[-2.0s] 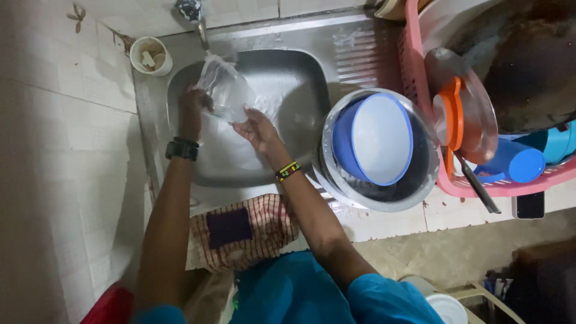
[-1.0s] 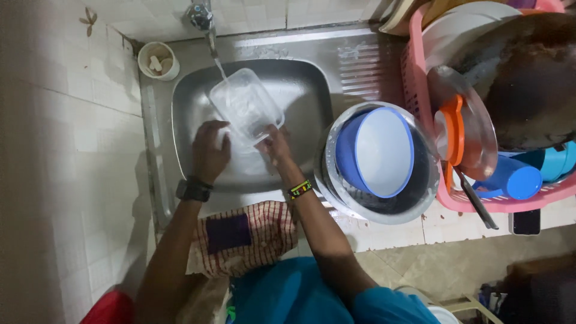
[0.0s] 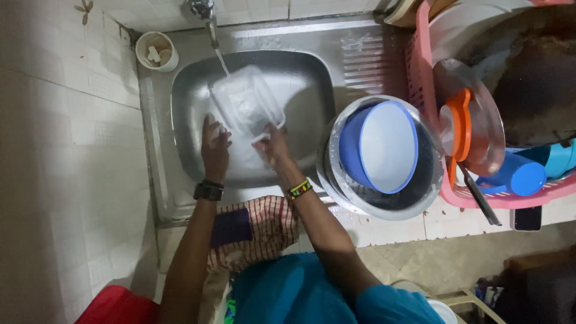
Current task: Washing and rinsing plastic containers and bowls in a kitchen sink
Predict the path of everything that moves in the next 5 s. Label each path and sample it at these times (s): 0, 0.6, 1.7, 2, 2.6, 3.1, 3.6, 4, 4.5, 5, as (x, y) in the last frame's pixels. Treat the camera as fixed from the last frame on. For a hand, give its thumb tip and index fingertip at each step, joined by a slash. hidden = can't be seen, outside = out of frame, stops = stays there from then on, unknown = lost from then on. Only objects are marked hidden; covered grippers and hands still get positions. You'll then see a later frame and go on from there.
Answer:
clear rectangular plastic container: (248, 103) (234, 110) (231, 108) (233, 115) (240, 95) (245, 101) (244, 111) (237, 112) (228, 106) (228, 105)
left hand: (221, 127)/(206, 116) (213, 126)/(208, 123) (214, 118)/(234, 112) (215, 114)/(234, 110) (227, 118)/(236, 118) (229, 126)/(233, 126) (229, 130)/(234, 131) (217, 130)/(222, 128) (192, 111)/(208, 99) (206, 110)/(208, 106)
right hand: (264, 126)/(263, 125) (248, 127)/(262, 128) (249, 129)/(251, 112) (249, 114)/(250, 101) (247, 118)/(254, 93) (254, 131)/(259, 121) (246, 132)/(268, 129) (250, 133)/(258, 134) (254, 138)/(252, 133) (257, 128)/(259, 109)

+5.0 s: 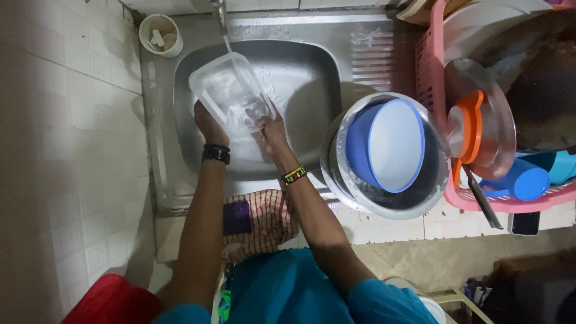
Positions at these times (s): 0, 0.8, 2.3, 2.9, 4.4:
clear rectangular plastic container: (231, 95) (245, 86) (237, 121) (231, 144) outside
left hand: (209, 98)/(211, 94) (231, 84)/(230, 79) (210, 127)/(210, 115) (256, 133)/(250, 119) (272, 175)/(268, 172)
right hand: (260, 120)/(263, 100) (260, 116)/(273, 89) (276, 125)/(274, 112) (271, 152)/(267, 145) outside

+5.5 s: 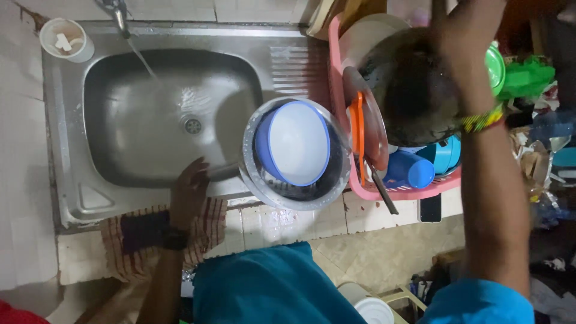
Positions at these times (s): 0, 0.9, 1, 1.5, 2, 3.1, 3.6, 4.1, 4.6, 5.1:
blue and white plastic bowl: (293, 143) (290, 123) (260, 108) (136, 112) (158, 77) (158, 97) (157, 89) (141, 80) (155, 89) (146, 83)
left hand: (205, 174)/(203, 158) (213, 178)/(214, 162) (189, 174)/(191, 154) (122, 130)/(126, 129) (136, 80)/(130, 78) (139, 108)/(129, 97) (124, 82)/(116, 74) (110, 71)/(90, 64) (121, 82)/(117, 72) (121, 84)/(109, 73)

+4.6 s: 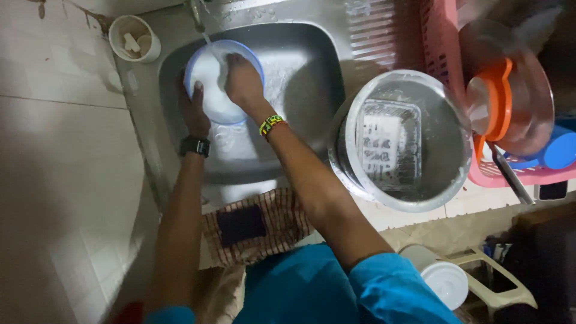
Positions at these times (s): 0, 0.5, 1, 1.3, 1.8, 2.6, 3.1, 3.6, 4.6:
blue and white plastic bowl: (223, 82) (216, 78) (218, 82) (218, 88) (223, 86) (228, 85) (233, 83) (229, 75) (212, 64)
left hand: (196, 84)/(188, 73) (194, 85)/(179, 74) (189, 84)/(177, 74) (191, 76)/(179, 72) (192, 86)/(185, 78) (184, 90)/(200, 76) (219, 88)/(214, 91) (207, 69)/(212, 68) (205, 92)/(208, 86)
right hand: (231, 80)/(227, 66) (215, 58)/(200, 45) (195, 99)/(200, 97) (227, 66)/(217, 55) (213, 98)/(211, 98) (251, 104)/(259, 84) (240, 112)/(268, 66) (237, 115)/(253, 60) (222, 66)/(246, 47)

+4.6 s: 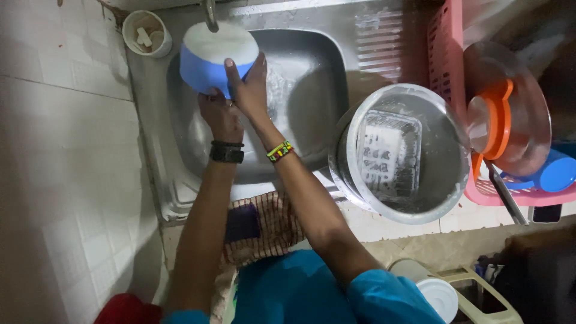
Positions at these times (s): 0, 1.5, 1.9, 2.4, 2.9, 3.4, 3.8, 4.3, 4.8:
blue and white plastic bowl: (219, 59) (212, 64) (232, 65) (232, 69) (229, 71) (221, 56) (240, 43) (244, 73) (246, 71)
left hand: (210, 87)/(213, 82) (179, 74)/(183, 61) (189, 74)/(200, 63) (205, 61)/(210, 60) (232, 43)/(231, 38) (239, 67)/(242, 38) (219, 72)/(202, 57) (220, 75)/(210, 50) (218, 52)/(219, 60)
right hand: (228, 62)/(254, 46) (230, 77)/(226, 45) (270, 42)/(260, 45) (269, 57)/(267, 50) (249, 59)/(245, 58) (240, 53)/(244, 55) (266, 61)/(264, 55) (275, 94)/(271, 87) (254, 110)/(246, 98)

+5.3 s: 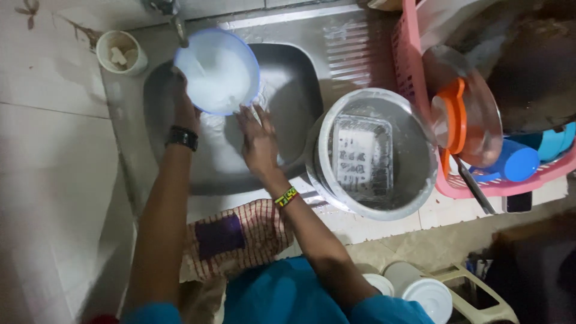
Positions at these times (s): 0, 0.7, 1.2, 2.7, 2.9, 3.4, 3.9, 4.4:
blue and white plastic bowl: (217, 72) (230, 61) (223, 60) (216, 102) (219, 95) (219, 98) (217, 99) (203, 106)
left hand: (186, 67)/(195, 76) (197, 73)/(204, 63) (183, 64)/(199, 61) (188, 91)/(181, 82) (191, 88)/(182, 76) (198, 86)/(187, 77) (177, 92)/(189, 87) (187, 101)/(185, 100)
right hand: (245, 128)/(237, 113) (249, 126)/(252, 107) (252, 129)/(256, 108) (214, 82)/(205, 74) (219, 85)/(218, 77) (227, 77)/(226, 66) (245, 112)/(249, 96) (214, 128)/(238, 85)

